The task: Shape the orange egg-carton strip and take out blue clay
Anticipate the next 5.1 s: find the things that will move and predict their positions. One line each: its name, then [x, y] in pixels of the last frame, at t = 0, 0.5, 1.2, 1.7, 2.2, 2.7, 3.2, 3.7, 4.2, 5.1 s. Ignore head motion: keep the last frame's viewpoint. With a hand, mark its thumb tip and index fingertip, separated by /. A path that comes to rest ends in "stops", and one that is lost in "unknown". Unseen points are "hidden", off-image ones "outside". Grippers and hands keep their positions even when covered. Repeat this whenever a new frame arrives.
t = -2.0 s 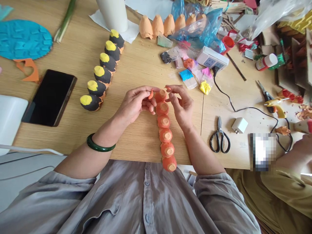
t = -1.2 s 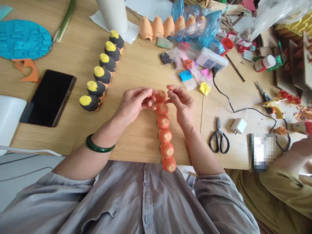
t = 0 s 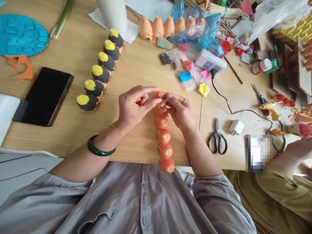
orange egg-carton strip: [163, 131] [163, 131] [163, 131] [163, 131] [163, 131] [163, 131] [163, 132] [167, 142] [159, 145] [160, 145]
left hand: [159, 98]/[159, 92] [157, 93]/[159, 95] [159, 98]/[163, 100] [162, 94]/[160, 98] [155, 86]/[149, 94] [164, 94]/[155, 105] [153, 98]/[154, 94] [161, 101]/[163, 96] [161, 88]/[160, 99] [167, 88]/[152, 105]
right hand: [164, 91]/[159, 99] [156, 98]/[156, 106] [160, 97]/[159, 110] [165, 88]/[159, 107] [164, 93]/[164, 89] [154, 102]/[153, 102] [169, 87]/[167, 93] [178, 85]/[166, 94] [173, 89]/[167, 91] [165, 96]/[157, 95]

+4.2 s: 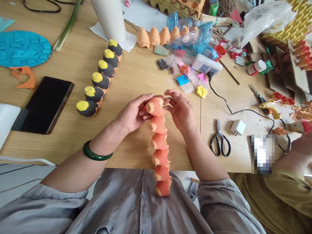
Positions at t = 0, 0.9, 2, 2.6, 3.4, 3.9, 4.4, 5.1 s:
orange egg-carton strip: [160, 148] [160, 148] [158, 149] [158, 149] [163, 150] [165, 155] [167, 150] [165, 152]
left hand: [160, 91]/[159, 102] [165, 90]/[151, 107] [159, 91]/[148, 107] [155, 100]/[144, 107] [163, 100]/[148, 112] [164, 109]/[152, 115] [162, 97]/[144, 108] [163, 108]/[151, 114]
right hand: [171, 92]/[166, 94] [164, 98]/[155, 98] [158, 95]/[159, 108] [150, 107]/[155, 109] [161, 109]/[162, 112] [154, 107]/[165, 113] [159, 105]/[161, 108] [153, 115]/[157, 111]

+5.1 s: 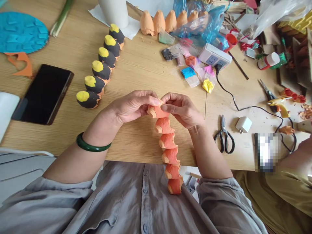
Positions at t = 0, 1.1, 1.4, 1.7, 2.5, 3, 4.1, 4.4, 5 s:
orange egg-carton strip: [168, 148] [171, 145] [172, 146] [171, 146] [173, 144] [175, 145] [174, 143] stops
left hand: [168, 101]/[155, 107] [168, 97]/[151, 109] [166, 102]/[157, 109] [166, 93]/[152, 108] [169, 101]/[155, 109] [170, 102]/[161, 109] [169, 98]/[153, 108] [171, 98]/[154, 107] [166, 94]/[153, 103]
right hand: [157, 108]/[161, 105] [162, 93]/[166, 103] [164, 99]/[166, 105] [167, 99]/[168, 105] [162, 98]/[167, 105] [163, 96]/[167, 104] [165, 89]/[168, 103] [160, 100]/[163, 103] [158, 91]/[163, 101]

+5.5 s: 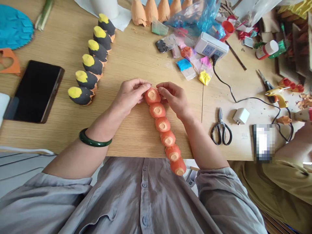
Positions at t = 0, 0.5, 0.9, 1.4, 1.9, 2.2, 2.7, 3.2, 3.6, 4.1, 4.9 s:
small lump of orange clay: hidden [140, 88] [149, 91] [159, 83] [156, 82] [158, 86] [162, 80] [166, 76] [171, 75] [169, 76] [165, 78]
left hand: [149, 86]/[151, 87] [143, 52]/[154, 70] [148, 53]/[163, 76] [162, 80]/[158, 82] [165, 83]/[156, 82] [166, 88]/[160, 84] [165, 86]/[157, 76] [160, 86]/[152, 88] [162, 86]/[151, 90] [162, 85]/[150, 89] [159, 80]/[149, 86]
right hand: [154, 86]/[155, 89] [161, 84]/[156, 80] [149, 92]/[150, 90] [159, 86]/[158, 86] [159, 86]/[159, 83] [157, 78]/[163, 85] [162, 75]/[165, 80] [168, 80]/[163, 78] [171, 82]/[159, 75] [170, 83]/[157, 73] [164, 79]/[158, 72]

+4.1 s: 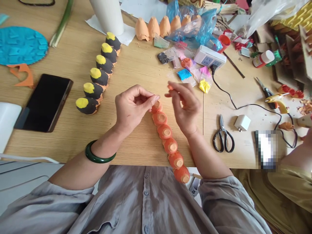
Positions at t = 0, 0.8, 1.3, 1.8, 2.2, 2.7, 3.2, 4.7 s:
small lump of orange clay: [170, 87] [166, 89] [159, 94] [168, 91] [161, 95] [161, 96] [159, 94] [154, 95]
left hand: [164, 97]/[152, 100] [162, 92]/[152, 96] [161, 93]/[159, 91] [154, 90]/[159, 84] [163, 95]/[162, 94] [167, 101]/[166, 91] [164, 97]/[161, 89] [166, 96]/[160, 95]
right hand: [171, 94]/[160, 85] [166, 91]/[160, 83] [158, 91]/[156, 95] [165, 85]/[158, 93] [159, 89]/[159, 98] [159, 89]/[161, 100] [161, 93]/[160, 101] [155, 90]/[159, 105]

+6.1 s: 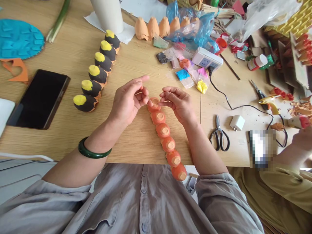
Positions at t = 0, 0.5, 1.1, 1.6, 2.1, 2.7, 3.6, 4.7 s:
orange egg-carton strip: [166, 138] [166, 138] [166, 138] [172, 135] [173, 136] [174, 137] [170, 137] [162, 139]
small lump of orange clay: [145, 92] [147, 103] hidden hidden hidden hidden hidden hidden
left hand: [145, 78]/[148, 77] [147, 82]/[146, 82] [138, 94]/[147, 92] [151, 99]/[149, 102] [155, 98]/[149, 104] [162, 101]/[154, 107] [163, 97]/[151, 105] [156, 97]/[148, 104]
right hand: [160, 87]/[164, 90] [162, 85]/[166, 90] [164, 91]/[163, 93] [164, 90]/[162, 92] [171, 87]/[169, 85] [159, 95]/[156, 98] [160, 91]/[155, 97] [148, 103]/[152, 101]

